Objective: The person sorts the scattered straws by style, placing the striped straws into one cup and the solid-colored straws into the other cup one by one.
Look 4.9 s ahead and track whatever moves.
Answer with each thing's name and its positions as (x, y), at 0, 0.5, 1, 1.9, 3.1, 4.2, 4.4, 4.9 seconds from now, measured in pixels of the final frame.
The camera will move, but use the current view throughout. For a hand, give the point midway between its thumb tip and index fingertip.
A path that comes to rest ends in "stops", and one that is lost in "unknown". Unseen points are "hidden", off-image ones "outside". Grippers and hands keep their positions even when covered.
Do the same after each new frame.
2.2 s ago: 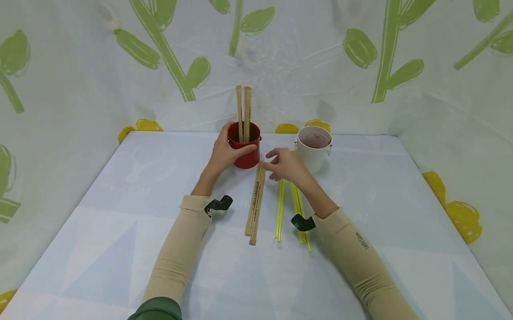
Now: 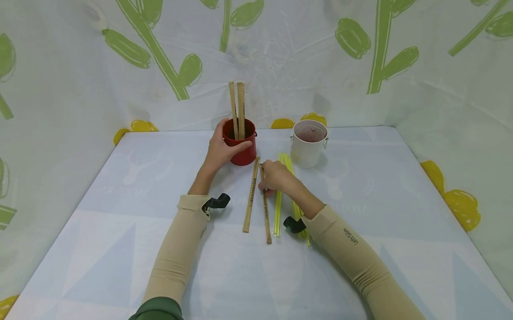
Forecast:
brown paper-wrapped straw: (265, 204) (267, 203) (270, 201) (267, 185) (261, 165) (260, 129) (258, 115) (252, 87)
right hand: (258, 182) (259, 178) (260, 176) (260, 160) (260, 140) (259, 116) (257, 103) (250, 77)

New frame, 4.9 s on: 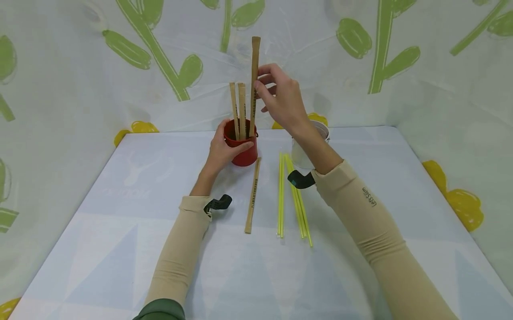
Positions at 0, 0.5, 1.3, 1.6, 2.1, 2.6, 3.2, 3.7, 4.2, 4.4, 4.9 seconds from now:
brown paper-wrapped straw: (254, 88) (251, 99) (248, 118) stops
right hand: (252, 78) (249, 86) (246, 109) (245, 110) (248, 112) (251, 115) (258, 129) (259, 138) (258, 148) (258, 155) (254, 164)

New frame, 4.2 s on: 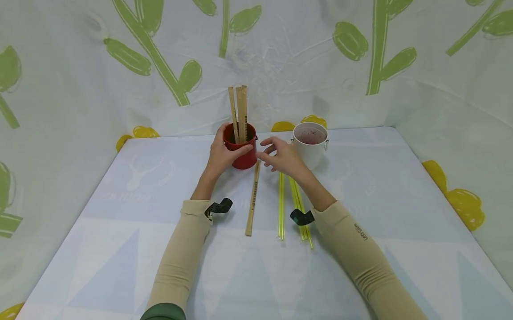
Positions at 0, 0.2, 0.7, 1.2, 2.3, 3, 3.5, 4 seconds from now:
right hand: (257, 150) (257, 157) (253, 167) (251, 175) (251, 188) (252, 188) (255, 188) (256, 187)

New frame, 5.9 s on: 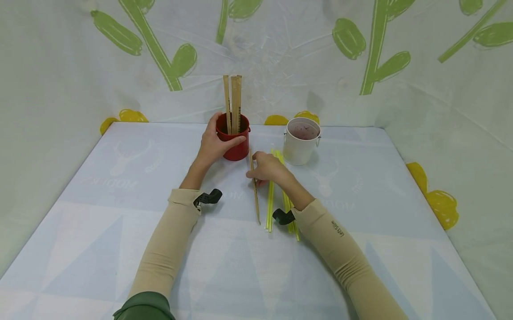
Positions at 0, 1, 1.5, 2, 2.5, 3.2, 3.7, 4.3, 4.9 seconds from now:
brown paper-wrapped straw: (255, 187) (252, 169) (251, 159) (248, 146) (250, 129) (252, 82) (247, 93) (241, 113) (239, 114)
right hand: (248, 168) (246, 154) (246, 146) (246, 138) (247, 125) (247, 83) (243, 90) (238, 111) (237, 113)

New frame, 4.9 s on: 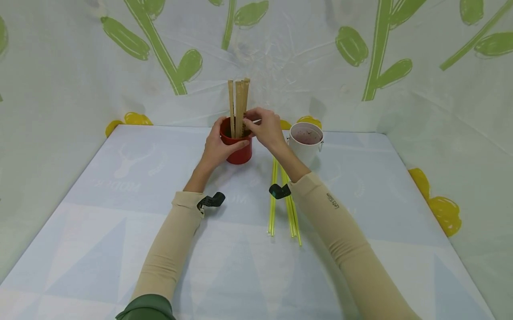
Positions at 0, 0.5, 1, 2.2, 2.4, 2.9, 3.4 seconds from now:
right hand: (241, 117) (243, 117) (247, 119) (258, 141) (259, 142) (271, 135) (287, 129)

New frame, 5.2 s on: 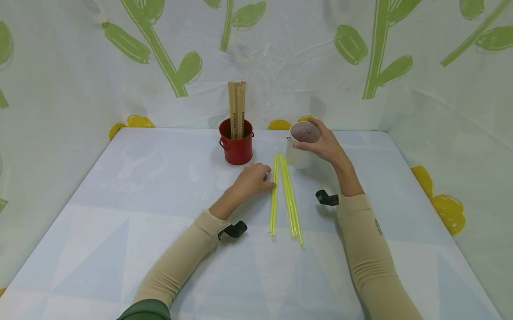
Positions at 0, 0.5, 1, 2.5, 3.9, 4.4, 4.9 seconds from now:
yellow plastic straw: (273, 194) (271, 193) (265, 192) (254, 189) (263, 168) (269, 161) (282, 138)
left hand: (272, 180) (271, 182) (267, 182) (262, 177) (265, 162) (269, 156) (281, 133)

